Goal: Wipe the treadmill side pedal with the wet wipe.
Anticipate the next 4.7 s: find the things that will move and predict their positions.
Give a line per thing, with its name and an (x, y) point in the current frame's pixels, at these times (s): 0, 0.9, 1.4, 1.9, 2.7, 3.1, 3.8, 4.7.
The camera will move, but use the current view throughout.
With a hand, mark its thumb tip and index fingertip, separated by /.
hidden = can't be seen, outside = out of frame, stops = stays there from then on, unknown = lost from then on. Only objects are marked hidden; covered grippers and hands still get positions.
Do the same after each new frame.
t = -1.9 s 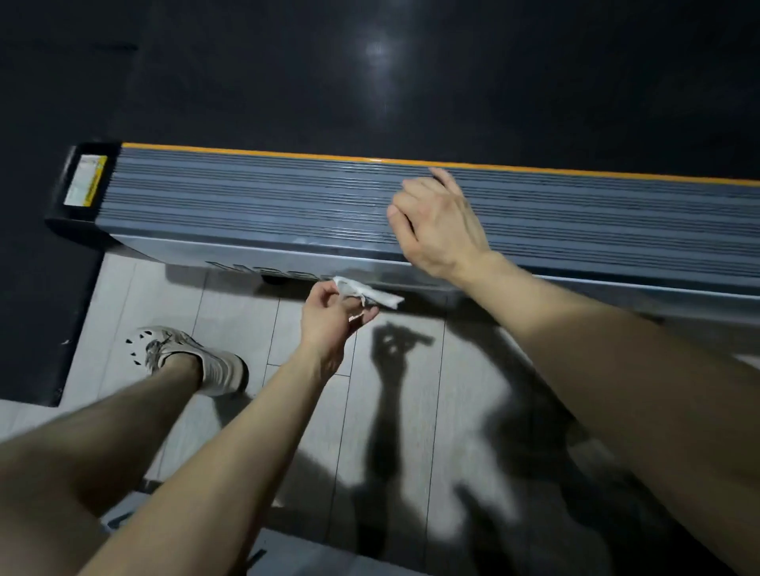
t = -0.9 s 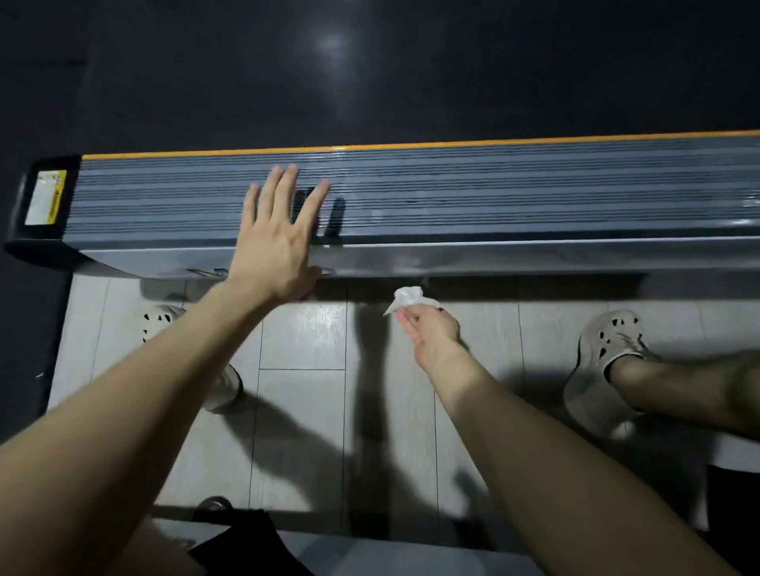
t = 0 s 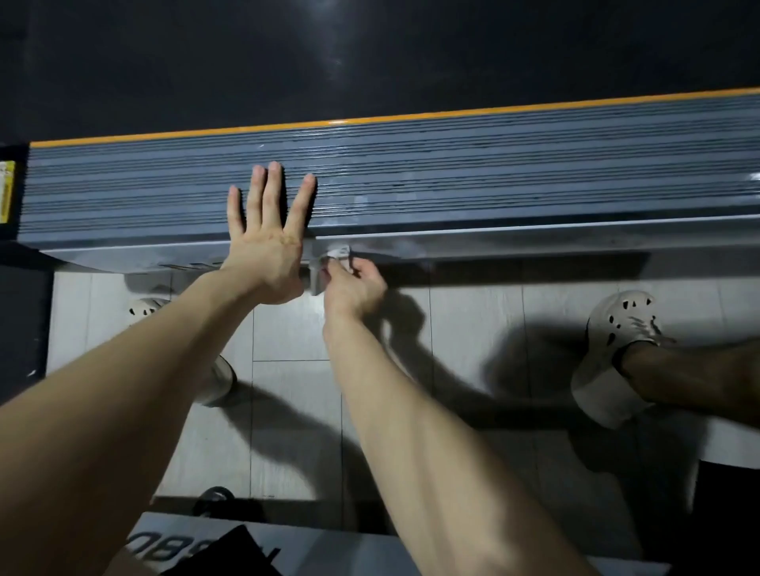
white wet wipe: (331, 261) (329, 259) (414, 255) (488, 262) (445, 259) (516, 248) (620, 237) (740, 221)
left hand: (296, 279)/(303, 175) (321, 224)/(303, 174) (325, 225)/(299, 176) (401, 207)/(401, 159) (410, 207)/(400, 164) (518, 192)/(517, 140) (600, 193)/(591, 130) (624, 200)/(628, 129)
right hand: (321, 265)/(333, 260) (352, 267)/(345, 255) (425, 258)/(431, 249) (489, 275)/(495, 260) (441, 271)/(449, 259) (520, 258)/(526, 246) (614, 248)/(626, 232) (736, 241)/(752, 228)

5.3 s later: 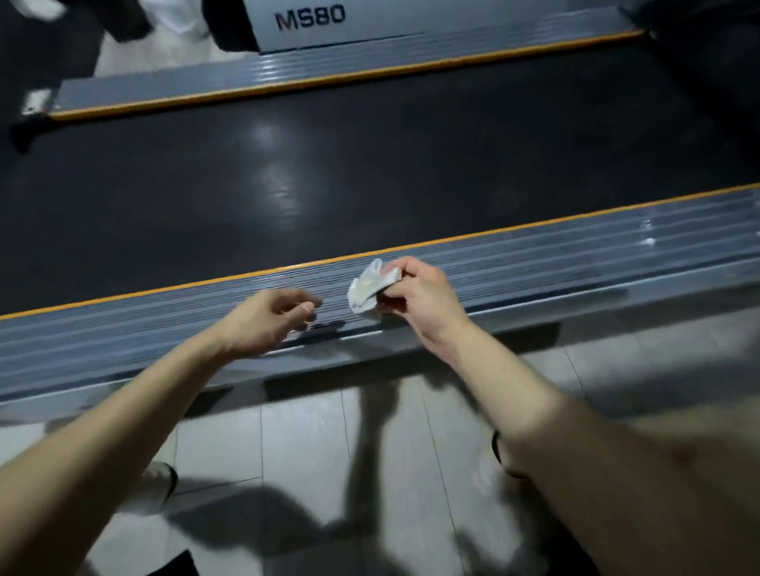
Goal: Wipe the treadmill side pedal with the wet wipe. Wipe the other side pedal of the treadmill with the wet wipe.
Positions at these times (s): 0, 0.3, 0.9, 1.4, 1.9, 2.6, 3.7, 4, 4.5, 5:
white wet wipe: (372, 286) (282, 293) (228, 346) (94, 405) outside outside outside outside outside outside
left hand: (310, 306)/(321, 306) (256, 370)/(269, 347) (221, 373)/(222, 344) (116, 396)/(87, 398) outside outside outside outside outside outside
right hand: (382, 295)/(380, 277) (305, 305)/(293, 283) (249, 349)/(254, 349) (230, 402)/(236, 382) (55, 338)/(74, 332) outside outside outside outside outside

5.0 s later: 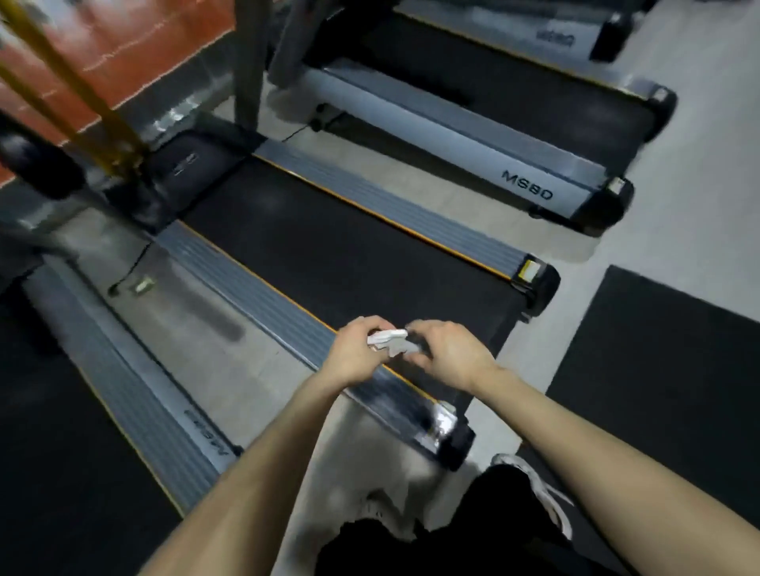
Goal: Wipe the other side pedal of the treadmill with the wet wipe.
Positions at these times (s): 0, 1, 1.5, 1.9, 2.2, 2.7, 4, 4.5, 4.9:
white wet wipe: (391, 342) (332, 309) (298, 332) (319, 347) (331, 355) (331, 352) (352, 366) (361, 359) (372, 362)
left hand: (402, 359)/(397, 343) (332, 298)/(330, 304) (307, 322)/(289, 323) (314, 330)/(314, 337) (318, 348)/(324, 341) (325, 357)/(330, 340) (339, 359)/(349, 347) stops
right hand: (406, 357)/(406, 335) (360, 364)/(359, 363) (311, 358)/(315, 361) (319, 358)/(325, 354) (331, 358)/(335, 357) (335, 357)/(348, 348) (344, 369)/(361, 368) (354, 366)/(373, 364) (366, 373)/(381, 363)

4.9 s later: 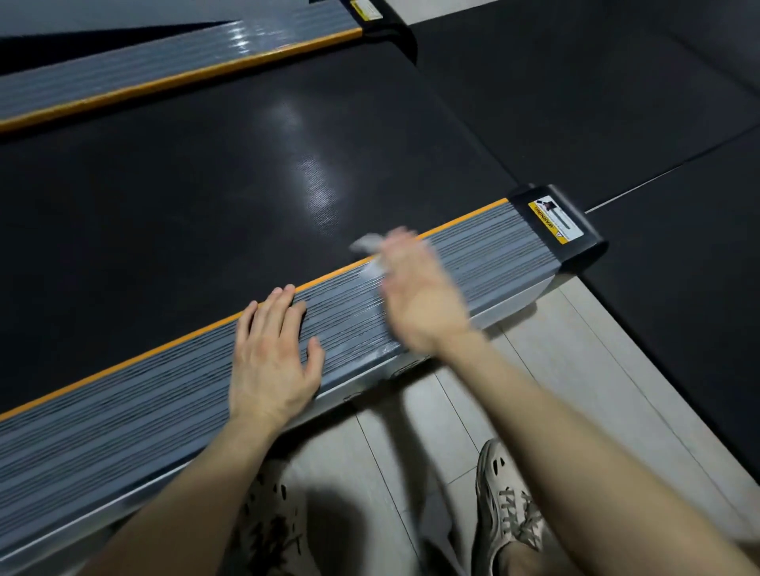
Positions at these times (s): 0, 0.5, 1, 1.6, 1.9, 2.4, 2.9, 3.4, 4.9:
white wet wipe: (373, 253) (316, 315) (525, 258) (435, 281) (369, 386) (375, 419) (373, 373) (471, 272) (439, 237)
left hand: (311, 337)/(297, 304) (309, 339)/(295, 305) (308, 336)/(297, 305) (311, 336)/(299, 305) (310, 337)/(299, 306) (310, 337)/(301, 306) (306, 335)/(301, 305) (307, 333)/(308, 297) (397, 282)/(385, 258)
right hand: (388, 276)/(385, 236) (330, 337)/(330, 297) (561, 299)/(540, 257) (476, 297)/(448, 275) (404, 377)/(366, 362) (401, 411)/(376, 408) (402, 365)/(378, 358) (469, 294)/(466, 268) (436, 273)/(437, 228)

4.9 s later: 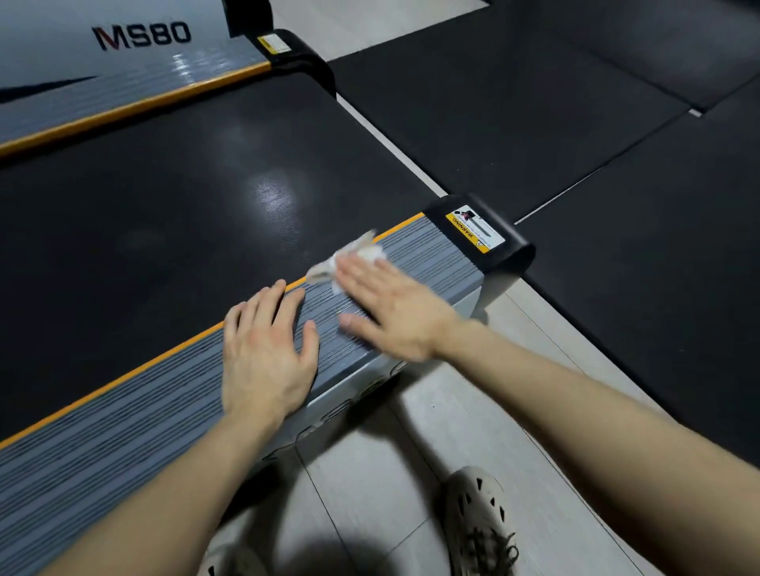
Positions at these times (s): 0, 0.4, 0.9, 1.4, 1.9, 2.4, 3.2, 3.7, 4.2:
white wet wipe: (348, 261) (377, 297) (449, 250) (312, 315) (219, 336) (257, 304) (35, 494) (41, 522) (134, 469)
left hand: (307, 317)/(296, 291) (306, 316)/(294, 290) (307, 317)/(297, 291) (266, 331)/(270, 303) (93, 473)/(82, 418) (47, 558)/outside (54, 551)/outside (58, 552)/(6, 442) (60, 553)/(13, 440)
right hand: (347, 302)/(347, 252) (383, 317)/(375, 298) (469, 277)/(467, 251) (333, 329)/(334, 322) (223, 339)/(240, 330) (247, 295)/(282, 314) (37, 490)/(49, 476) (44, 526)/(57, 503) (151, 464)/(147, 426)

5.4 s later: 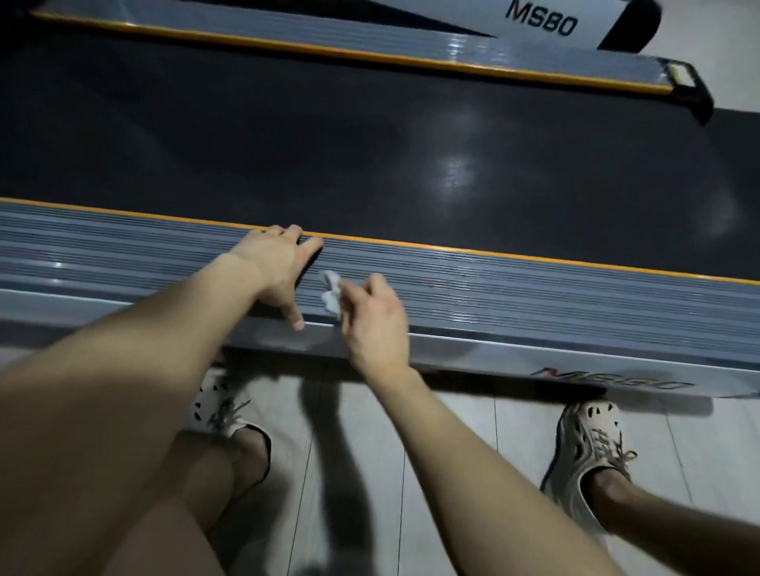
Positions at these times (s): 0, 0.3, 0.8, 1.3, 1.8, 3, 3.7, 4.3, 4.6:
white wet wipe: (332, 295) (484, 252) (428, 257) (266, 287) (290, 285) (202, 233) (286, 281) (256, 283) (378, 290)
left hand: (309, 337)/(322, 241) (312, 338)/(332, 228) (313, 330)/(332, 233) (220, 322)/(258, 236) (217, 322)/(258, 232) (175, 308)/(195, 238) (178, 312)/(194, 240) (173, 317)/(221, 202) (155, 320)/(194, 201)
right hand: (344, 293)/(344, 285) (493, 245)/(499, 251) (438, 253)/(444, 253) (279, 294)/(286, 288) (306, 292)/(305, 287) (209, 243)/(213, 229) (301, 301)/(303, 291) (264, 307)/(266, 289) (382, 296)/(391, 295)

